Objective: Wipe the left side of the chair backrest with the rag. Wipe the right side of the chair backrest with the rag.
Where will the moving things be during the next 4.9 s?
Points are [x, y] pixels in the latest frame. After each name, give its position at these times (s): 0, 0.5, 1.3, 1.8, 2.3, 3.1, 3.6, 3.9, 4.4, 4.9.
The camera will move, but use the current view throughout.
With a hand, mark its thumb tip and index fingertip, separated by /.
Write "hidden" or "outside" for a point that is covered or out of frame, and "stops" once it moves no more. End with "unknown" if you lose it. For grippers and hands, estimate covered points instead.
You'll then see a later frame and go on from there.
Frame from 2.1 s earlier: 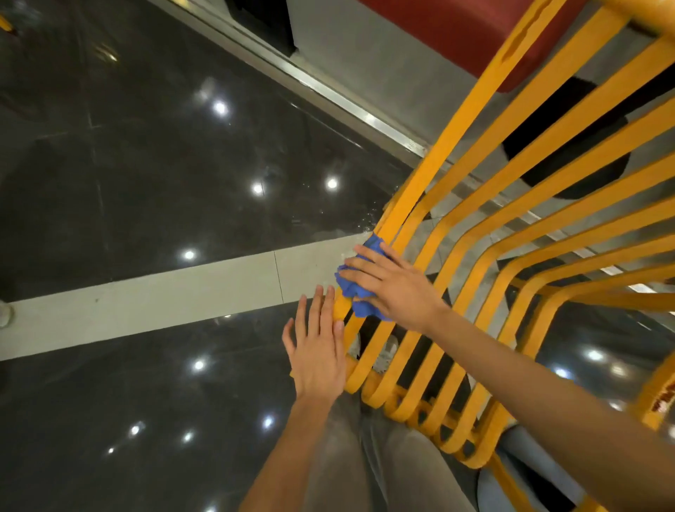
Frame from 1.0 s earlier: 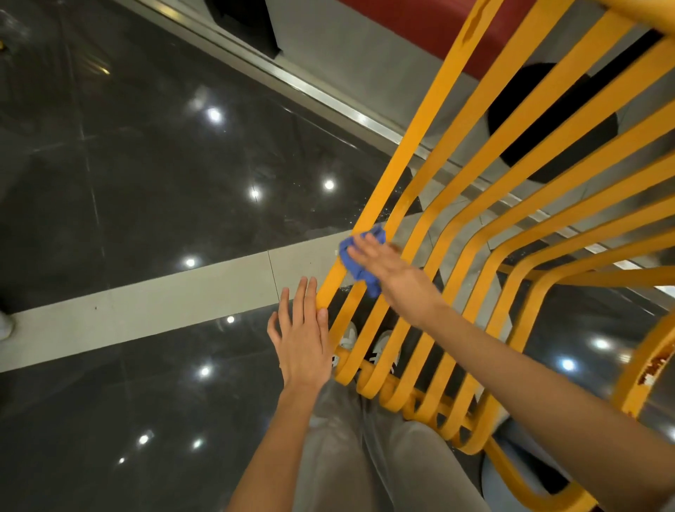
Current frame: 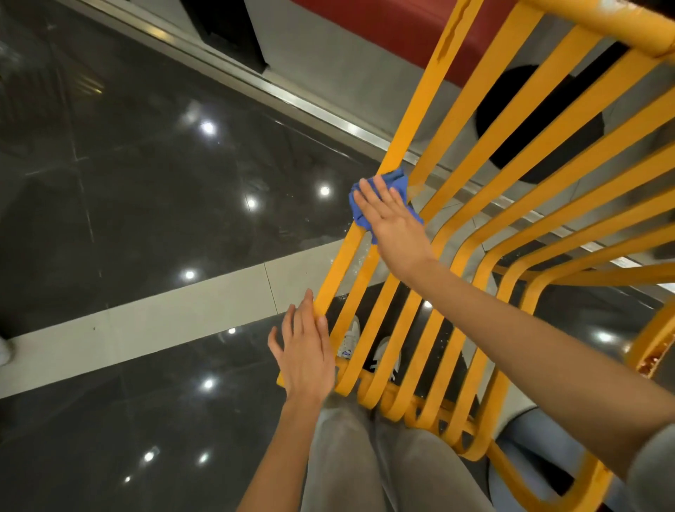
blue rag: [380, 201] [382, 200] [397, 172] [387, 187] [453, 49] [448, 48] [418, 123] [397, 187] [382, 166] [419, 35]
left hand: [317, 314]/[309, 292] [344, 250]/[335, 228] [344, 251]/[336, 226] [344, 247]/[338, 226] [345, 250]/[339, 231] [345, 249]/[340, 231] [346, 250]/[340, 230] [382, 202]/[368, 180] [377, 148]/[374, 154] [413, 11]/[407, 24]
right hand: [393, 224]/[358, 184] [401, 220]/[363, 194] [417, 193]/[372, 163] [418, 204]/[369, 181] [466, 67]/[440, 25] [462, 67]/[462, 4] [427, 142]/[410, 93] [404, 160]/[406, 163] [439, 161]/[409, 169] [362, 203]/[384, 190]

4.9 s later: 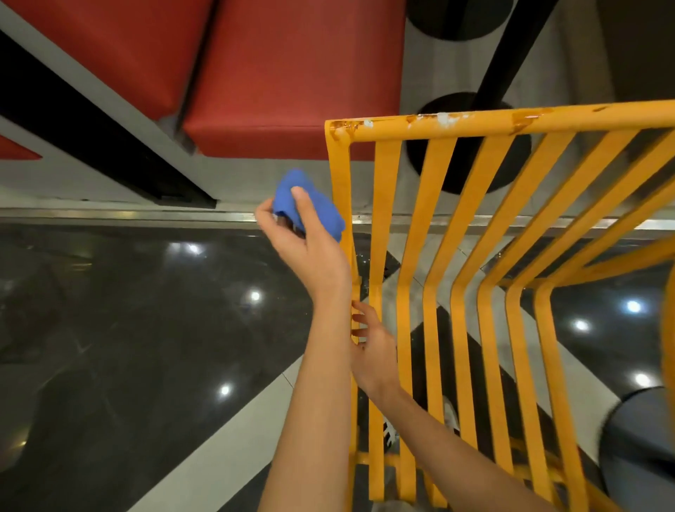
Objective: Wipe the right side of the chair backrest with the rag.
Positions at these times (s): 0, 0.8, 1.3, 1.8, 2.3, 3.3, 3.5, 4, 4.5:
blue rag: [308, 206] [351, 209] [359, 197] [358, 181] [356, 196] [356, 198] [355, 200] [354, 184] [354, 187]
left hand: [294, 194]/[294, 202] [363, 207]/[336, 209] [339, 181]/[325, 163] [362, 170]/[329, 152] [357, 182]/[329, 171] [367, 176]/[325, 172] [368, 179]/[340, 181] [361, 177]/[334, 164] [360, 183]/[336, 171]
right hand: [335, 325]/[350, 300] [339, 329]/[352, 303] [338, 329]/[353, 296] [333, 356]/[343, 306] [333, 355]/[341, 307] [352, 326]/[348, 308] [422, 172]/[432, 165] [391, 119]/[389, 106] [394, 118]/[390, 103]

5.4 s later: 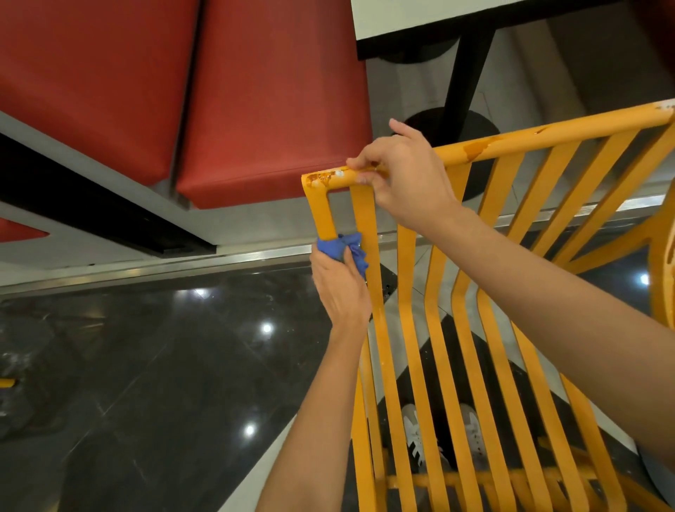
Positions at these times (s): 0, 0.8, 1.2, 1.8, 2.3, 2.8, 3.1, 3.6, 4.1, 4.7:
blue rag: [344, 252] [338, 228] [334, 213] [334, 209] [358, 359] [364, 382] [300, 236] [328, 168] [332, 181] [363, 178]
left hand: [346, 244]/[354, 239] [343, 220]/[330, 215] [339, 221]/[313, 203] [337, 217]/[317, 209] [363, 361]/[347, 362] [349, 373]/[344, 381] [289, 248]/[290, 238] [355, 169]/[337, 146] [369, 207]/[296, 184] [325, 197]/[288, 166]
right hand: [360, 169]/[353, 161] [361, 168]/[355, 159] [363, 169]/[355, 160] [358, 168]/[353, 159] [358, 166]/[353, 155] [358, 169]/[350, 153] [374, 171]/[381, 123] [398, 139]/[405, 106] [316, 168]/[304, 140] [355, 168]/[351, 154]

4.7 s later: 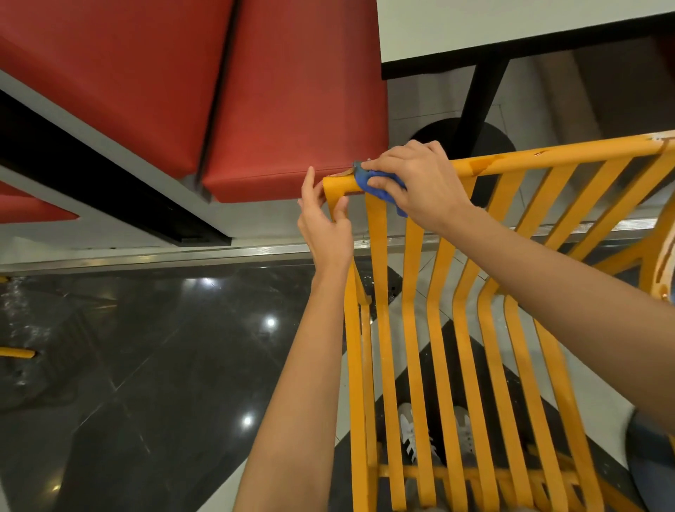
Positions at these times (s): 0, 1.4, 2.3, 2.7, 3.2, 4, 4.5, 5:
blue rag: [380, 186] [362, 189] [387, 182] [364, 189] [388, 182] [401, 188] [369, 179] [453, 177]
left hand: [343, 200]/[312, 171] [341, 209]/[319, 183] [339, 205]/[315, 177] [347, 202]/[334, 161] [336, 202]/[340, 166] stops
right hand: [372, 177]/[370, 163] [344, 169]/[350, 167] [375, 162]/[379, 160] [362, 186]/[358, 157] [391, 169]/[392, 163] [401, 183]/[404, 163] [368, 187]/[374, 169] [457, 169]/[459, 153]

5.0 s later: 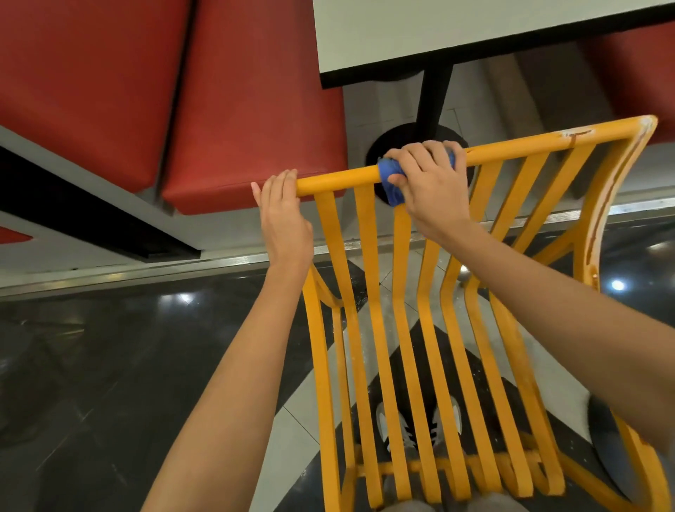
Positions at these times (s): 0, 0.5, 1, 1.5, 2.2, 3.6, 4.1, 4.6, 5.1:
blue rag: [394, 177] [407, 180] [335, 187] [400, 178] [416, 176] [505, 154] [445, 171] [416, 176] [456, 161]
left hand: [288, 210]/[288, 171] [290, 206]/[288, 171] [287, 208]/[288, 172] [361, 195]/[359, 156] [360, 183]/[365, 163] stops
right hand: [396, 170]/[398, 155] [410, 172]/[407, 150] [338, 182]/[340, 171] [404, 174]/[395, 152] [423, 174]/[414, 151] [524, 142]/[505, 136] [455, 165]/[446, 146] [426, 164]/[413, 153] [450, 151]/[445, 152]

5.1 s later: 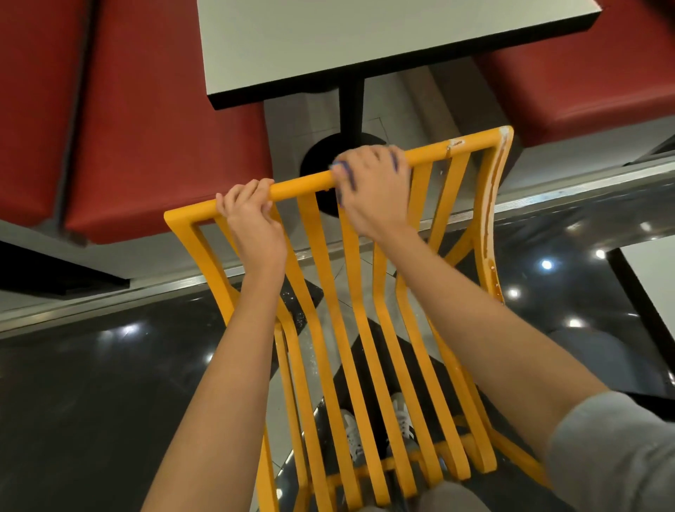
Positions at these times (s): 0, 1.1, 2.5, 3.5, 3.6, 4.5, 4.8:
blue rag: [350, 175] [417, 170] [390, 175] [432, 167] [420, 171] [409, 177] [418, 177]
left hand: [258, 205]/[266, 181] [262, 201]/[263, 180] [365, 165]/[362, 152] stops
right hand: [342, 167]/[340, 167] [425, 162]/[409, 140] [401, 163]/[383, 148] [441, 132]/[432, 138] [426, 140]/[416, 141] [400, 152]/[391, 146] [424, 157]/[408, 139]

